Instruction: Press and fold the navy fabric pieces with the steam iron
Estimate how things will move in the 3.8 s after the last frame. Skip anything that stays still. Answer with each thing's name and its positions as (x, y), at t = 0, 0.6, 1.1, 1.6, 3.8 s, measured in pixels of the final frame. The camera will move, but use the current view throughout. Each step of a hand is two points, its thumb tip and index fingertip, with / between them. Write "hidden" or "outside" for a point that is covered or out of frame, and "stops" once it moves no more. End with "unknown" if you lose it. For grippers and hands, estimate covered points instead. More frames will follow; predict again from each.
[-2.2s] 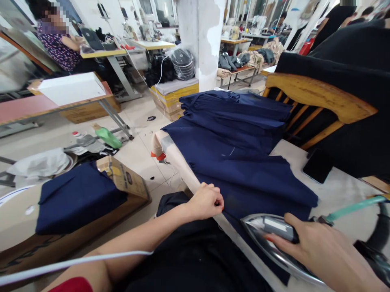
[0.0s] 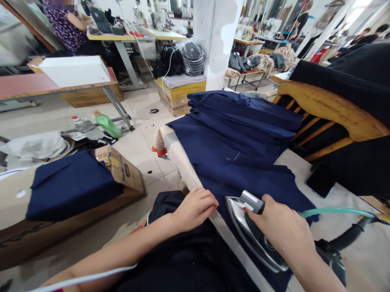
steam iron: (259, 234) (272, 247) (310, 273) hidden outside
left hand: (214, 207)/(219, 207) (226, 225)/(233, 223) (227, 222)/(232, 223) (245, 225)/(248, 224) (250, 263)/(258, 240)
right hand: (248, 205)/(264, 213) (265, 216)/(279, 222) (293, 233)/(311, 247) unknown

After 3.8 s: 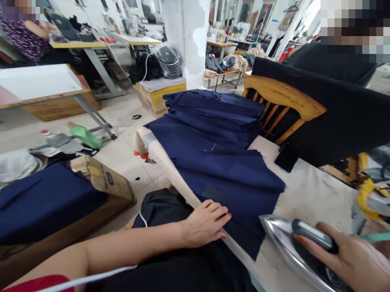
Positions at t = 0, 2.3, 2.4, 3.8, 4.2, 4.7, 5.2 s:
steam iron: (305, 255) (270, 233) (263, 228) (251, 224) (223, 210) (277, 240) (365, 287)
left hand: (225, 237)/(231, 216) (211, 163)/(214, 161) (208, 166)/(211, 164) (191, 179)/(199, 175) (190, 179)/(198, 176) (191, 176)/(198, 175) (228, 234)/(232, 228)
right hand: (294, 235)/(304, 239) (259, 208)/(275, 216) (250, 202)/(266, 210) (247, 206)/(254, 209) (226, 199)/(226, 198) unknown

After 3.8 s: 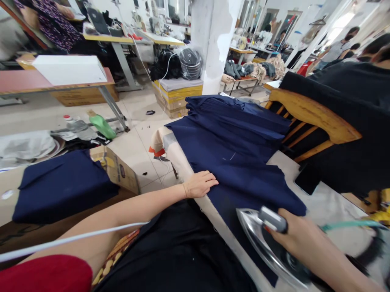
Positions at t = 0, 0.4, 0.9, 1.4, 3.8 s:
steam iron: (274, 246) (247, 226) (308, 270) outside (287, 264)
left hand: (210, 185)/(218, 183) (210, 186)/(217, 183) (211, 183)/(218, 183) (249, 252)/(253, 246) (223, 204)/(221, 204)
right hand: (273, 226)/(280, 231) (252, 215)/(251, 213) unknown

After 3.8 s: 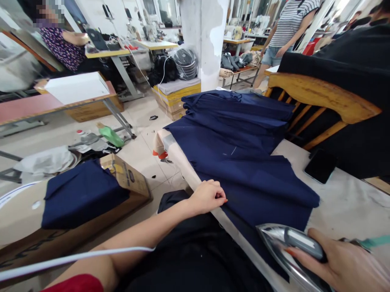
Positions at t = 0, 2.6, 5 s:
steam iron: (299, 260) (326, 274) hidden
left hand: (225, 201)/(223, 201) (248, 165)/(251, 160) (289, 264)/(294, 251)
right hand: (297, 243)/(308, 245) (321, 244)/(341, 256) unknown

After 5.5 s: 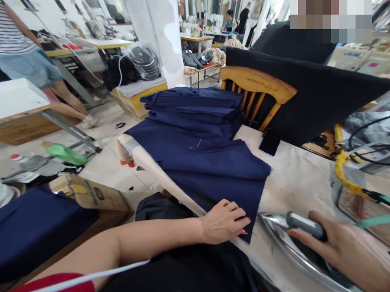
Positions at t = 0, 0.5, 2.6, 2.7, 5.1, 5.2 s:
left hand: (248, 234)/(251, 221) (194, 189)/(193, 190) (205, 156)/(205, 151) (203, 155)/(203, 148) (246, 236)/(251, 217) (246, 237)/(251, 219)

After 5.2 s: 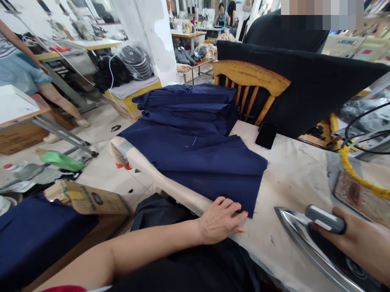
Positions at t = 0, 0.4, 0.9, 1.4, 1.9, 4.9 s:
steam iron: hidden hidden (262, 225) (219, 206) (206, 203) hidden
navy fabric piece with chalk mark: (204, 161) (204, 162) (199, 160) (195, 158) (190, 157) hidden
left hand: (244, 232)/(248, 214) (248, 244)/(249, 215) (190, 189)/(189, 190) (188, 197)/(185, 196) (167, 185)/(171, 183) unknown

